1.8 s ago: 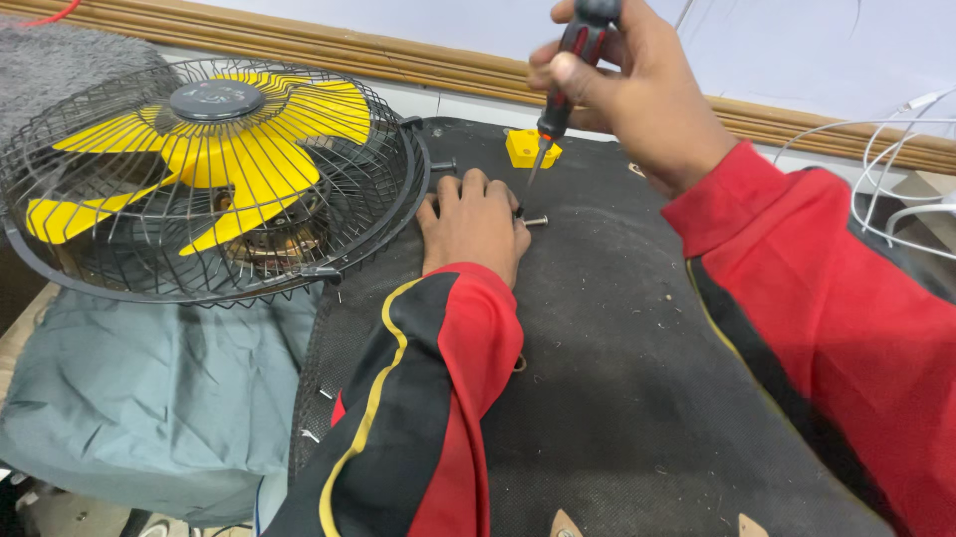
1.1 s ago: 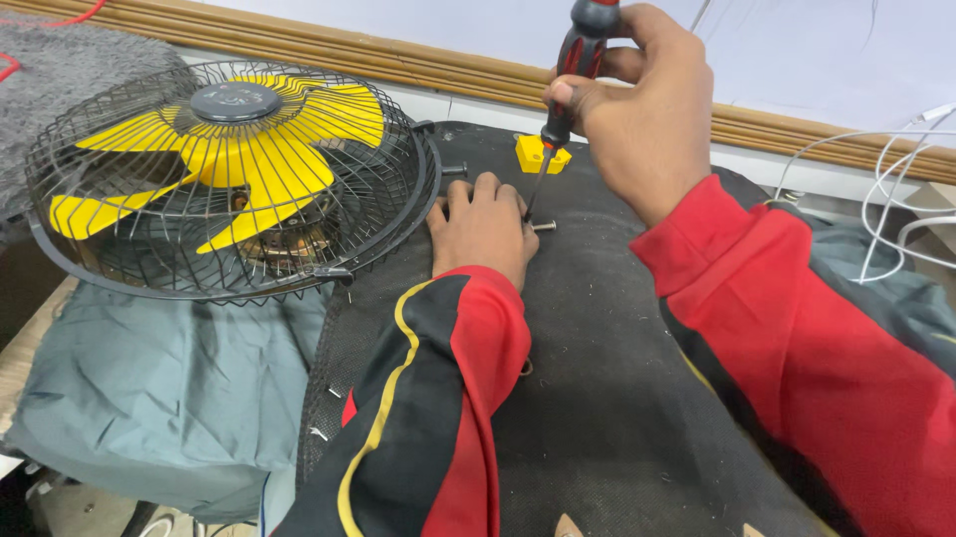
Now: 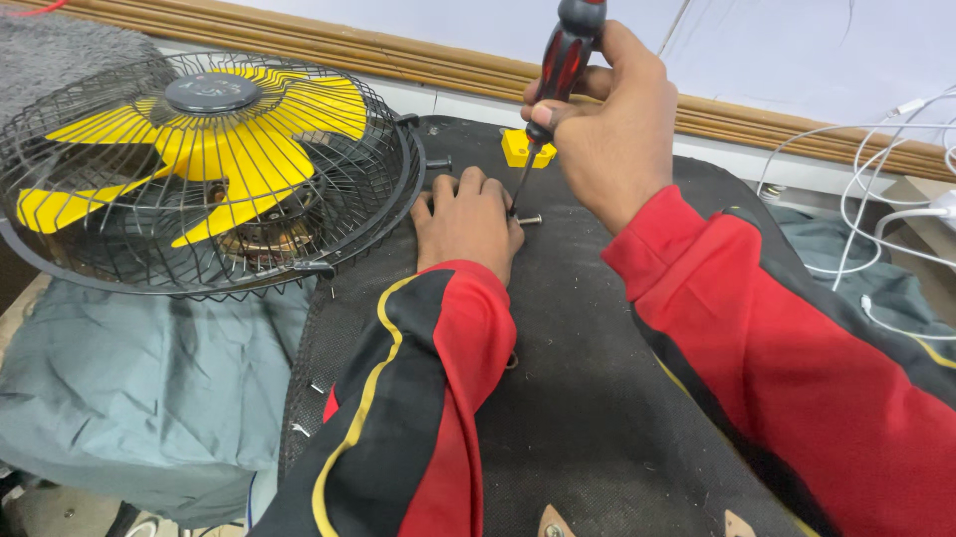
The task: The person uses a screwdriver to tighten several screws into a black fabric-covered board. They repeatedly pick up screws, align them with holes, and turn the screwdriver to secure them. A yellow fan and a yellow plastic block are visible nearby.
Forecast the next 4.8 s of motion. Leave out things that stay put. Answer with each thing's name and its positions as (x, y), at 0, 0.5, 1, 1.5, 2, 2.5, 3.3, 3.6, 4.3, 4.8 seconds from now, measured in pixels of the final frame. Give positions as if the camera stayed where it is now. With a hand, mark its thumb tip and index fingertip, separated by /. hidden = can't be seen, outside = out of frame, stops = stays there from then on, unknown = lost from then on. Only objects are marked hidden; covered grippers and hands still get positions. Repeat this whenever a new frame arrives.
red and black screwdriver: (548, 101) (553, 98) (677, 237) (693, 221) (693, 221) (693, 221) (693, 221) (693, 221) (677, 176) (645, 218)
left hand: (514, 230)/(502, 207) (516, 227)/(506, 203) (497, 205)/(502, 191) (499, 213)/(504, 201) (500, 212)/(504, 204) (506, 219)/(512, 208) (513, 217)/(511, 205) (519, 218)/(512, 205) (522, 221)/(515, 207) (547, 227)/(544, 212)
right hand: (544, 107)/(561, 52) (542, 100)/(573, 45) (642, 240)/(648, 197) (535, 230)/(533, 213) (539, 226)/(537, 213) (533, 225)/(534, 211) (528, 223)/(534, 213) (542, 217)/(550, 199) (683, 145)/(675, 153) (694, 209)/(693, 194)

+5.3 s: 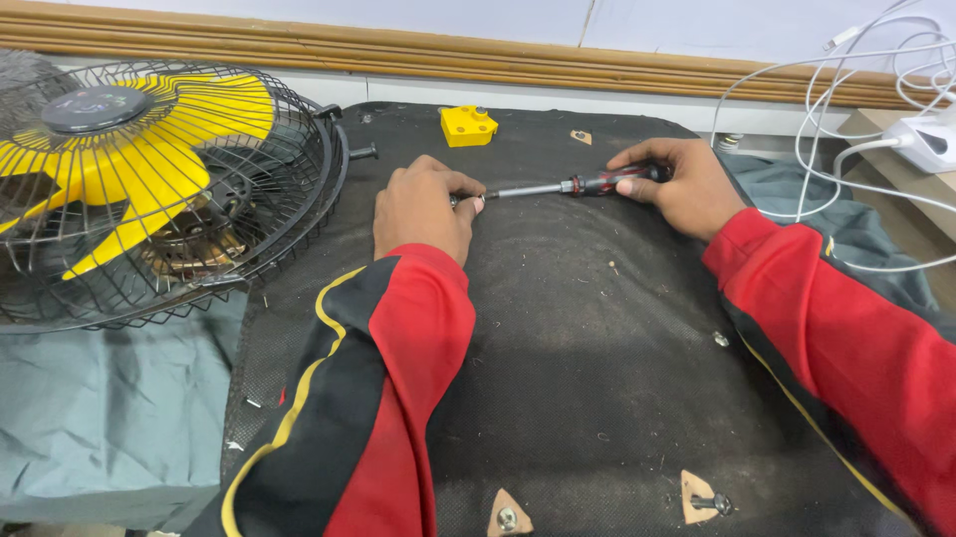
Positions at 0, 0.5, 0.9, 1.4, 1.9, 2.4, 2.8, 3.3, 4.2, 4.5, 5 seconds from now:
long silver screw: (480, 198) (478, 205) (468, 204) (469, 203) (472, 205) (469, 205) (468, 207) (462, 208) (462, 208) (462, 208) (472, 205)
left hand: (477, 202)/(480, 193) (473, 206)/(480, 199) (450, 210)/(446, 190) (450, 207)/(449, 198) (453, 208)/(453, 201) (450, 207)/(450, 199) (452, 207)/(449, 194) (410, 217)/(427, 171) (414, 226)/(423, 195) (447, 237)/(445, 200) (457, 211)/(454, 199)
right hand: (620, 187)/(615, 165) (615, 193)/(609, 174) (644, 180)/(638, 144) (638, 154)/(617, 156) (636, 141)/(627, 173) (641, 137)/(621, 170) (644, 137)/(626, 179) (648, 144)/(630, 170) (639, 154)/(635, 181) (642, 169)/(634, 152) (622, 184)/(620, 179)

